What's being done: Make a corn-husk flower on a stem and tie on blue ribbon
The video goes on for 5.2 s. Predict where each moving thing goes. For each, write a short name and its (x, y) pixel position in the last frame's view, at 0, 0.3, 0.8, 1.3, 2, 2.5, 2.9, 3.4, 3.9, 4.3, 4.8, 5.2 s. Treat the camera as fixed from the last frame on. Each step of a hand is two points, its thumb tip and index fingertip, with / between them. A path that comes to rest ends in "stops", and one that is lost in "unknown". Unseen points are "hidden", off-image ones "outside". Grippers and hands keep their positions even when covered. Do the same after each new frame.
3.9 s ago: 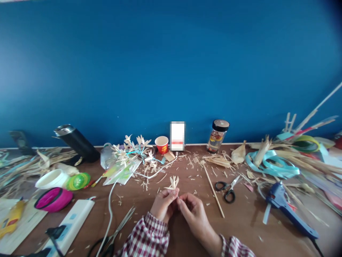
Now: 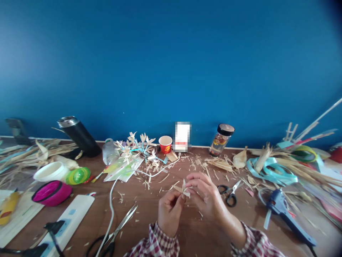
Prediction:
corn-husk flower on a thin bare stem: (183, 190) (183, 191) (182, 191) (186, 194) (185, 192) (185, 192) (184, 190) (185, 189) (189, 190) (190, 190) (187, 191) (186, 190)
left hand: (184, 194)/(186, 201) (183, 195)/(185, 200) (183, 194)/(186, 200) (186, 198)/(189, 204) (186, 195)/(188, 203) (188, 197)/(189, 204) (185, 195)/(187, 202) (186, 194)/(188, 202) (189, 195)/(191, 205) (185, 198)/(184, 192) (183, 194)/(183, 195) (182, 194)/(183, 195)
right hand: (192, 190)/(187, 189) (193, 196)/(188, 197) (194, 201)/(189, 201) (192, 194)/(188, 187) (193, 197)/(188, 190) (192, 194)/(189, 196) (192, 196)/(190, 190) (188, 195)/(186, 197) (191, 195)/(190, 200) (190, 194)/(189, 197) (188, 196)/(186, 196) (187, 195)/(185, 200)

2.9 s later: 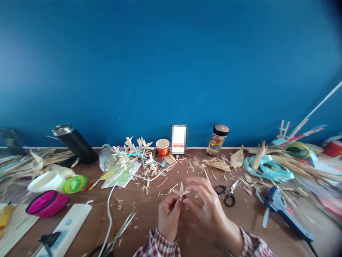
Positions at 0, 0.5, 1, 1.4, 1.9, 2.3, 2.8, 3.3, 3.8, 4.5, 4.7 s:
left hand: (183, 198)/(185, 204) (184, 197)/(186, 205) (187, 198)/(190, 208) (183, 201)/(181, 195) (181, 197)/(181, 198) (180, 197)/(181, 198) (181, 198)/(183, 199) (182, 198)/(182, 199) (182, 199)/(184, 201) stops
right hand: (189, 198)/(188, 193) (186, 197)/(183, 200) (189, 198)/(188, 203) (188, 196)/(187, 199) (185, 198)/(185, 199) (185, 198)/(183, 203) (185, 197)/(183, 203) (186, 197)/(183, 204) (187, 197)/(182, 204) (187, 197)/(187, 205) (188, 197)/(187, 205)

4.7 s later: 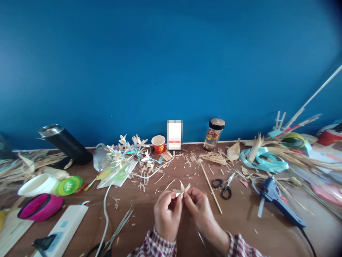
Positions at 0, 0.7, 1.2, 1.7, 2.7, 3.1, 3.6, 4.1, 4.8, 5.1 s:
corn-husk flower on a thin bare stem: (183, 190) (180, 190) (181, 191) (182, 192) (183, 191) (184, 192) (178, 201) (180, 201) (179, 198) (180, 196)
left hand: (179, 197)/(181, 198) (180, 196)/(180, 196) (180, 198)/(181, 197) (181, 200)/(184, 199) (181, 205)/(184, 195) (166, 191)/(165, 189) (174, 189)/(177, 194) (175, 188)/(176, 198) (176, 188)/(176, 198) (176, 188)/(178, 196)
right hand: (183, 193)/(183, 201) (181, 197)/(180, 200) (181, 196)/(180, 199) (183, 196)/(182, 201) (184, 194)/(183, 201) (185, 194)/(183, 201) (181, 202)/(178, 207) (182, 201)/(182, 207) stops

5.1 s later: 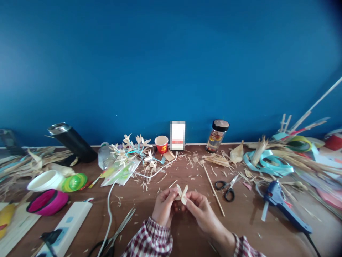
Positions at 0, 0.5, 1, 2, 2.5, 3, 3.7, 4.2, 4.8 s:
corn-husk flower on a thin bare stem: (182, 196) (187, 190) (187, 189) (190, 198) (191, 196) (187, 192) (171, 186) (156, 180) (162, 180)
corn-husk flower with blue-wrapped stem: (153, 158) (153, 158) (153, 158) (153, 158) (153, 158) (153, 158) (153, 158) (153, 160) (175, 153)
left hand: (179, 188)/(180, 196) (171, 183)/(179, 190) (186, 195)/(188, 197) (192, 207)/(190, 209) (193, 203)/(192, 204) (189, 199)/(188, 200) (174, 188)/(175, 192) (159, 180)/(161, 184) (166, 183)/(166, 184)
right hand: (184, 198)/(184, 207) (188, 193)/(187, 198) (191, 198)/(194, 194) (193, 221)/(191, 225) (209, 205)/(208, 209) (277, 201)/(280, 217) (176, 164)/(176, 166) (158, 163)/(159, 163) (175, 161)/(175, 164)

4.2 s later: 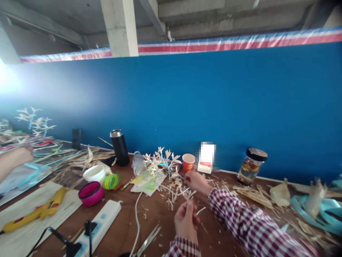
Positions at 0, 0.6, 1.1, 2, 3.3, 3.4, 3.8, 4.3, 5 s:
corn-husk flower on a thin bare stem: (188, 197) (207, 204) (255, 229) (258, 217) (264, 224) (264, 224) (271, 229) (276, 232) (268, 225)
corn-husk flower with blue-wrapped stem: (179, 177) (210, 173) (239, 203) (268, 196) (230, 202) (232, 204) stops
long light-blue ribbon: (320, 213) (320, 213) (320, 213) (320, 213) (320, 213) (320, 213) (320, 213) (320, 213) outside
left hand: (192, 198)/(192, 203) (200, 202)/(198, 204) (216, 210)/(214, 213) (214, 204)/(212, 204) (214, 209)/(217, 206) (213, 209)/(215, 205) (214, 211)/(217, 209) (215, 214)/(218, 209) (213, 211)/(216, 208)
right hand: (186, 181)/(186, 181) (213, 179)/(210, 183) (249, 223)/(240, 224) (278, 213)/(271, 212) (254, 222)/(246, 216) (257, 235)/(248, 232) outside outside outside

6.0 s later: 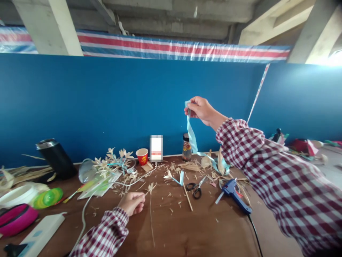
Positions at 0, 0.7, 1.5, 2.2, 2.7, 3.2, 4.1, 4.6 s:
long light-blue ribbon: (193, 143) (190, 155) (195, 138) (196, 156) (179, 147) (169, 157) (180, 155) (186, 151)
left hand: (147, 195)/(145, 194) (175, 149)/(170, 135) (170, 147)/(168, 151) (194, 151)/(192, 154) (168, 147)/(169, 148) (170, 146)/(170, 144) (178, 166)/(176, 166) (182, 164)/(175, 156)
right hand: (187, 105)/(189, 105) (177, 139)/(178, 143) (218, 134)/(215, 134) (197, 146)/(196, 147) (191, 148)/(189, 150) unknown

